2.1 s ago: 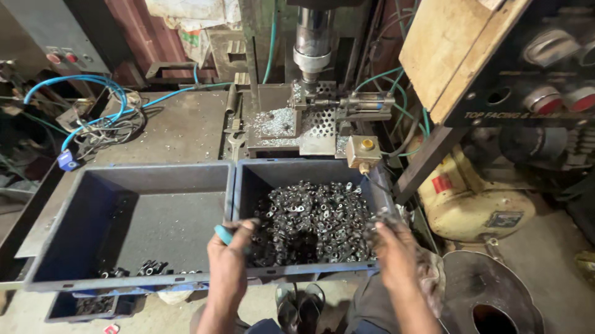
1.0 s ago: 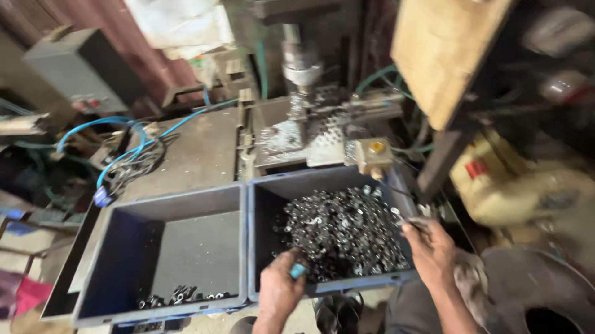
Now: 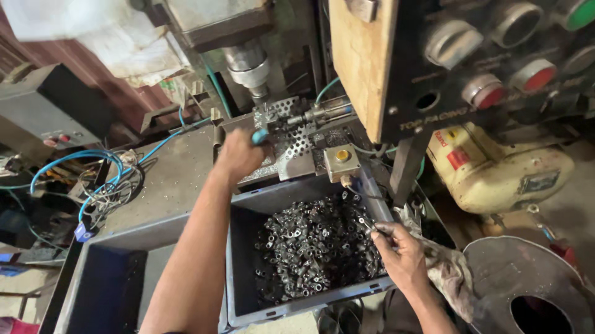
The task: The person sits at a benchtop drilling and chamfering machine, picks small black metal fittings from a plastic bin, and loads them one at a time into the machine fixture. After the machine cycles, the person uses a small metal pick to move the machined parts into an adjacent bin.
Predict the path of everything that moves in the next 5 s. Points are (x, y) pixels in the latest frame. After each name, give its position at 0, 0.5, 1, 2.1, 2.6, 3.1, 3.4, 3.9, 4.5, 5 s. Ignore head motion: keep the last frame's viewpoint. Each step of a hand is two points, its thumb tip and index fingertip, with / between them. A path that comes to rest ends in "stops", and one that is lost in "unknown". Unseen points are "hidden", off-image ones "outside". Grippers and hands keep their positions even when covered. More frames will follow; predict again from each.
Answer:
metal pick with blue handle: (262, 135) (255, 244) (260, 241) (259, 238) (158, 259) (171, 299) (166, 300) (154, 291) (296, 253) (285, 254)
small black metal fitting: (370, 226) (371, 220) (285, 142) (270, 125) stops
left hand: (266, 145)/(263, 141) (259, 242)/(257, 230) (258, 246)/(259, 229) (257, 241)/(258, 225) (165, 263)/(161, 251) (179, 314)/(178, 312) (174, 317)/(169, 318) (173, 304)/(164, 301) (309, 283)/(304, 269) (311, 273)/(307, 266)
right hand: (374, 236)/(376, 227) (379, 219)/(377, 211) (303, 136)/(304, 135) (322, 216)/(327, 196) (311, 271)/(312, 253) (305, 278)/(311, 253) (304, 286)/(314, 247) (302, 280)/(309, 254) (320, 273)/(315, 251) (330, 260)/(326, 256)

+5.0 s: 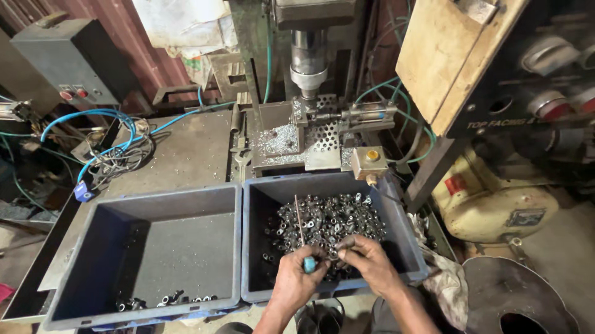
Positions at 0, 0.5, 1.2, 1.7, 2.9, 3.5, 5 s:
metal pick with blue handle: (304, 241) (310, 242) (290, 257) (287, 152) (269, 227) (275, 230) (276, 224)
small black metal fitting: (335, 253) (337, 255) (395, 219) (388, 222) (392, 207) (321, 126) (313, 114)
left hand: (328, 263)/(323, 256) (330, 266)/(326, 256) (286, 276)/(287, 243) (286, 156)/(284, 146) (273, 231)/(273, 218) stops
right hand: (342, 255)/(339, 251) (342, 260)/(338, 254) (397, 223)/(398, 217) (386, 231)/(387, 223) (392, 211)/(391, 206) (331, 127)/(333, 127) (373, 173)/(361, 169)

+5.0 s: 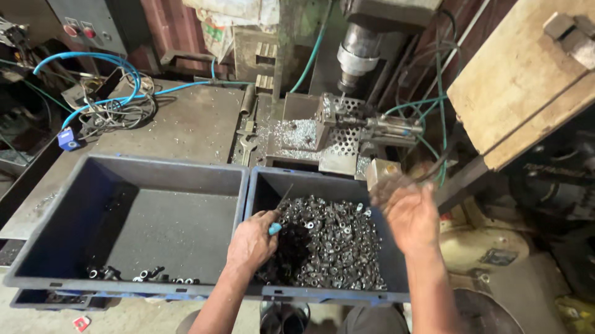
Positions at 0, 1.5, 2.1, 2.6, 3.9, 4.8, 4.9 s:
metal pick with blue handle: (277, 220) (109, 190) (213, 221) (290, 263) (266, 235) (274, 266) (271, 262)
small black metal fitting: hidden hidden (250, 227) (328, 278) (363, 256) (366, 250) (371, 247)
left hand: (273, 229)/(279, 212) (127, 208)/(126, 211) (249, 238)/(246, 231) (325, 283)/(321, 271) (275, 268)/(267, 222) (275, 272)/(280, 244) (275, 260)/(279, 243)
right hand: (390, 191)/(376, 183) (322, 265)/(327, 248) (321, 262)/(322, 246) (326, 290)/(323, 268) (350, 263)/(353, 249) (359, 258)/(359, 247) (368, 258)/(370, 247)

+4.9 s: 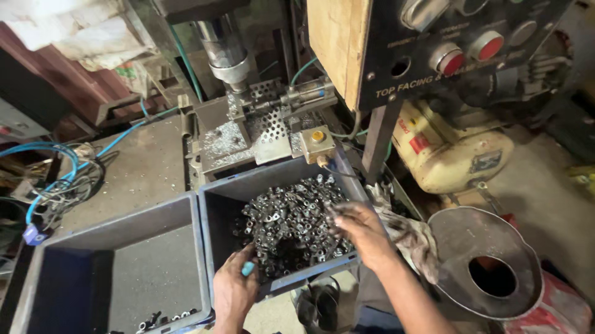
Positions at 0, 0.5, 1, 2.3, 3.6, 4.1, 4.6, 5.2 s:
metal pick with blue handle: (249, 265) (231, 126) (229, 154) (236, 218) (147, 280) (143, 285) (126, 277) (248, 236)
small black metal fitting: (333, 212) (347, 207) (343, 207) (260, 108) (248, 105) stops
left hand: (253, 261)/(251, 245) (223, 135)/(224, 125) (241, 159)/(238, 155) (237, 224)/(234, 205) (151, 286)/(151, 278) (160, 296)/(159, 288) (153, 295)/(153, 283) (274, 264)/(271, 255)
right hand: (339, 221)/(338, 210) (345, 218)/(348, 212) (344, 216)/(345, 211) (267, 116)/(267, 110) (316, 234)/(319, 218) (315, 236)/(316, 220) (315, 236)/(317, 221) (282, 275)/(275, 262)

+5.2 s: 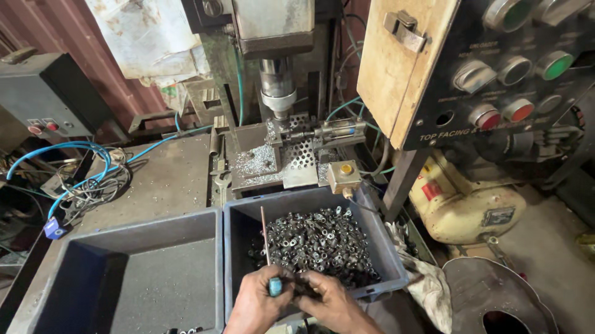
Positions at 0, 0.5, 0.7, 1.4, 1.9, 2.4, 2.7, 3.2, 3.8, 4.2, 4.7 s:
metal pick with blue handle: (269, 258) (254, 257) (251, 257) (255, 259) (250, 269) (261, 156) (282, 142) (245, 179) (256, 248) stops
small black metal fitting: (299, 283) (356, 244) (385, 228) (385, 232) (381, 226) (371, 237) (369, 236) (371, 237) (310, 176) (296, 142) (290, 137)
left hand: (291, 290)/(289, 280) (268, 277)/(268, 264) (264, 279)/(263, 255) (256, 277)/(251, 252) (259, 266)/(254, 254) (259, 162)/(259, 153) (270, 145)/(272, 143) (258, 186)/(257, 180) (258, 249)/(259, 237) stops
right hand: (298, 302)/(291, 288) (352, 259)/(353, 242) (381, 240)/(384, 225) (382, 245)/(385, 232) (381, 235)/(383, 228) (367, 245)/(369, 239) (366, 248)/(367, 242) (367, 247)/(368, 241) (318, 181)/(318, 179) (306, 145)/(308, 144) (297, 142)/(296, 138)

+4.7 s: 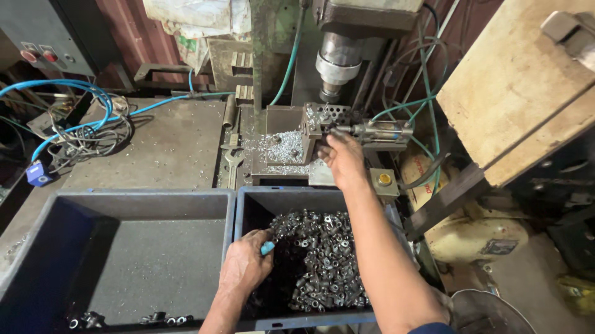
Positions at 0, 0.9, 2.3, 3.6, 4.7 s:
metal pick with blue handle: (269, 246) (206, 244) (163, 272) (290, 313) (268, 275)
small black metal fitting: hidden hidden hidden (317, 303) (294, 252)
left hand: (269, 248)/(271, 233) (210, 250)/(205, 229) (184, 288)/(177, 278) (313, 333)/(317, 311) (276, 315)/(264, 260)
right hand: (328, 136)/(328, 131) (381, 262)/(396, 242) (369, 282)/(374, 269) (326, 307)/(316, 294) (291, 280)/(286, 249)

